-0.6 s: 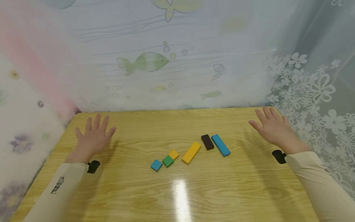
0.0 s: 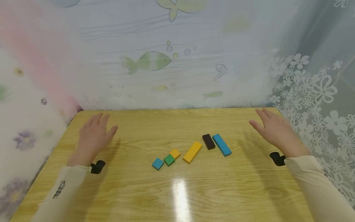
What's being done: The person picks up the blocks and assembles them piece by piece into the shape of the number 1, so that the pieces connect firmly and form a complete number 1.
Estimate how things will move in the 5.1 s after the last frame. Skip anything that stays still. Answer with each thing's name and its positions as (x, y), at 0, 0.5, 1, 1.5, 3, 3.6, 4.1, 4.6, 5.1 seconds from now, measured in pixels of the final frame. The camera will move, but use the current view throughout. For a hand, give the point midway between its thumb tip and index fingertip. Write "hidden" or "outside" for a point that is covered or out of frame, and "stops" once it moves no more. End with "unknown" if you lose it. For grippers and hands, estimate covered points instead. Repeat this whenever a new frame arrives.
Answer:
long yellow block: (192, 152) (192, 152) (192, 152) (197, 152) (193, 180) (196, 181) (197, 179) (195, 177) (195, 176)
dark brown block: (209, 141) (209, 141) (209, 141) (209, 141) (203, 143) (200, 151) (197, 157) (197, 162) (197, 162)
left hand: (112, 121) (164, 144) (191, 158) (197, 163) (188, 178) (188, 182) (188, 181) (188, 178) (188, 177)
right hand: (251, 116) (236, 125) (217, 130) (209, 135) (201, 142) (198, 150) (196, 153) (195, 156) (195, 157)

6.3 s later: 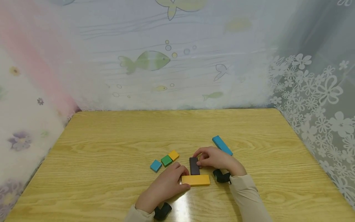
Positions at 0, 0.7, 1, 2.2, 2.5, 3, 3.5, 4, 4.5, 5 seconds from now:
long blue block: (222, 146) (222, 146) (222, 146) (222, 146) (222, 146) (221, 147) (220, 147) (216, 147) (213, 147) (208, 147)
right hand: (194, 160) (196, 154) (198, 147) (213, 136) (215, 136) (217, 139) (216, 141) (214, 142) (212, 141) (209, 141)

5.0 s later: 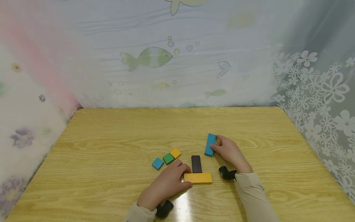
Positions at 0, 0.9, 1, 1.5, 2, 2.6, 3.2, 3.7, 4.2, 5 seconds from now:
long blue block: (211, 145) (205, 142) (205, 142) (203, 142) (199, 143) (197, 144) stops
right hand: (211, 140) (206, 137) (206, 137) (204, 137) (200, 138) (196, 140) stops

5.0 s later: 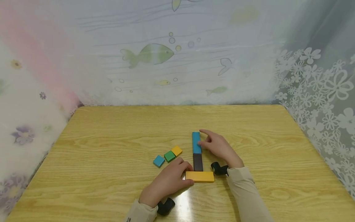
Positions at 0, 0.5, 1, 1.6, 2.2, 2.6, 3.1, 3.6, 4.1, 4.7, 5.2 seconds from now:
small yellow square block: (177, 150) (177, 150) (177, 150) (177, 150) (177, 150) (178, 144) (189, 132) (199, 127) (202, 128) (199, 127) (198, 127)
right hand: (197, 136) (186, 142) (178, 147) (175, 150) (175, 150) (178, 144) (188, 133) (197, 127) stops

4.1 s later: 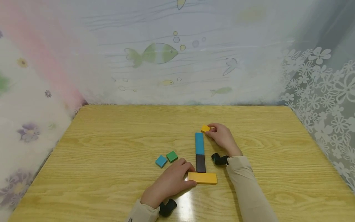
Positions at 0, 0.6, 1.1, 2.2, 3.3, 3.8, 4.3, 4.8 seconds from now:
left hand: (194, 179) (194, 179) (194, 179) (194, 179) (194, 179) (194, 179) (190, 171) (169, 158)

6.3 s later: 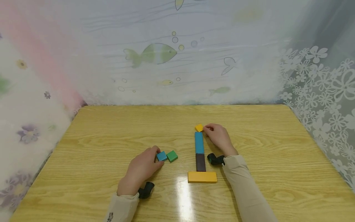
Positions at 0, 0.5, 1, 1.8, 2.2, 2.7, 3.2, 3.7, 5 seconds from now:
small blue square block: (162, 156) (161, 153) (160, 151) (166, 140) (172, 134) (178, 131) (183, 129) (188, 130) (193, 129)
left hand: (161, 159) (159, 155) (159, 153) (164, 141) (171, 135) (175, 130) (181, 132) (186, 131) (191, 133)

